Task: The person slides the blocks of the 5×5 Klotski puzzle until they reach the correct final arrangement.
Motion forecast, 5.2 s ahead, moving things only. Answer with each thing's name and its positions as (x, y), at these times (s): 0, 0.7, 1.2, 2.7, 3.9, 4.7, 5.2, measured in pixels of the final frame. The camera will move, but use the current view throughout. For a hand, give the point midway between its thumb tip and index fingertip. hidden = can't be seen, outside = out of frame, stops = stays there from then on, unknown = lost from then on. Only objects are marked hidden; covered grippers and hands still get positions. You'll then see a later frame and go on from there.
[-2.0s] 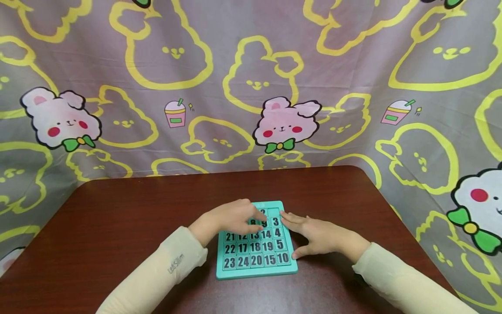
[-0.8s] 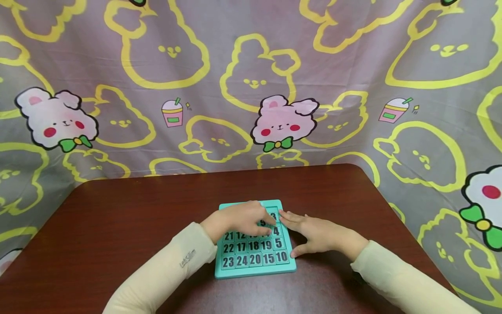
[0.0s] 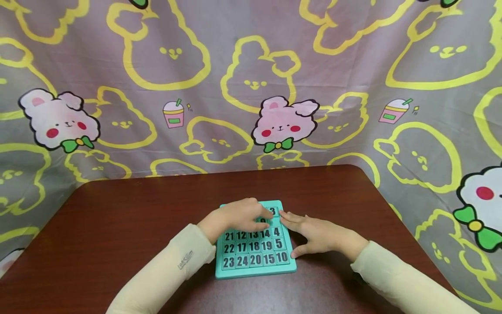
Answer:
teal number 4 tile: (277, 232) (276, 232) (275, 226) (275, 221) stops
teal number 5 tile: (279, 244) (279, 244) (279, 244) (279, 243) (276, 231) stops
teal number 10 tile: (282, 257) (282, 257) (282, 257) (282, 257) (282, 257) (282, 257) (279, 247)
left hand: (273, 224) (278, 247) (276, 238) (281, 258) (278, 251) (283, 273) (281, 262)

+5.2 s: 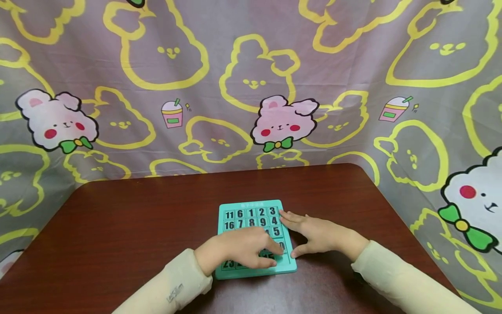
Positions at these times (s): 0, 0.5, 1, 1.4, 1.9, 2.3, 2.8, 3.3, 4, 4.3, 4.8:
teal number 15 tile: (268, 259) (268, 259) (269, 258) (272, 258) (281, 257) stops
teal number 20 tile: (256, 260) (256, 260) (256, 260) (256, 260) (256, 260) (256, 260) (256, 259) (266, 258) stops
left hand: (281, 262) (276, 257) (265, 269) (272, 273) (280, 273) (259, 265) (253, 273) (264, 276) (254, 267) (244, 268) (242, 273)

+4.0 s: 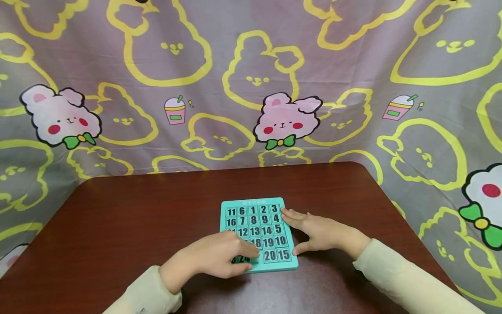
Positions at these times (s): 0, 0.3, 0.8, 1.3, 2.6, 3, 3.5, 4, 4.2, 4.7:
teal number 24 tile: (244, 259) (244, 259) (244, 258) (254, 257) stops
teal number 23 tile: (231, 260) (231, 260) hidden hidden (232, 259) (242, 258) stops
left hand: (256, 264) (246, 265) (244, 269) (253, 271) (229, 270) (238, 272) (239, 268) (231, 251) (231, 252) (231, 257)

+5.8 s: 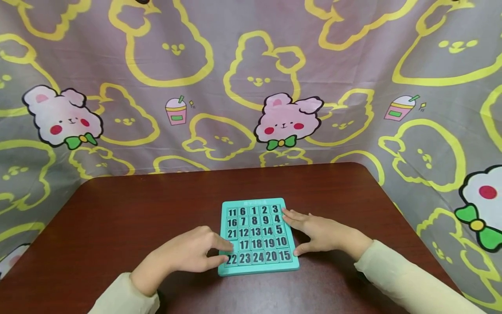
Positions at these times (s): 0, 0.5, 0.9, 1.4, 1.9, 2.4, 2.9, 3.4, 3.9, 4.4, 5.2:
teal number 21 tile: (232, 234) (232, 233) (232, 236) (232, 243) stops
teal number 16 tile: (232, 222) (232, 222) (232, 222) (232, 222) (232, 222) (232, 222) (232, 223) (232, 231) stops
left hand: (230, 257) (233, 243) (233, 246) (233, 253) (232, 256) (232, 239) (234, 233) (233, 240) (233, 240) (234, 225) (235, 223)

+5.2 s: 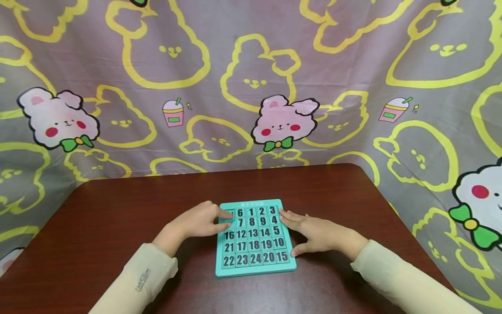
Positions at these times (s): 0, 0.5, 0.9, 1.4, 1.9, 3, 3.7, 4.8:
left hand: (233, 224) (230, 234) (233, 232) (244, 222) (239, 223) (250, 219) (257, 220) (260, 219)

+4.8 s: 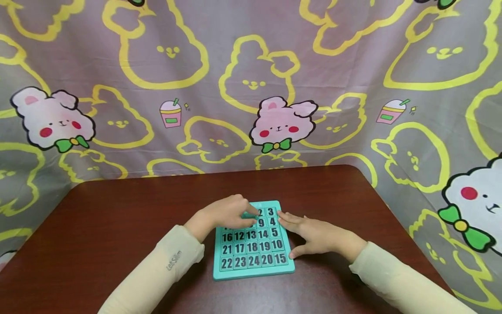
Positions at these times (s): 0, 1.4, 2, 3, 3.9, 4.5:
teal number 3 tile: (271, 212) (271, 212) (271, 212) (263, 213) stops
teal number 2 tile: (260, 213) (249, 214) hidden hidden hidden hidden
left hand: (259, 221) (250, 223) (265, 222) (265, 223) (269, 231) (274, 234)

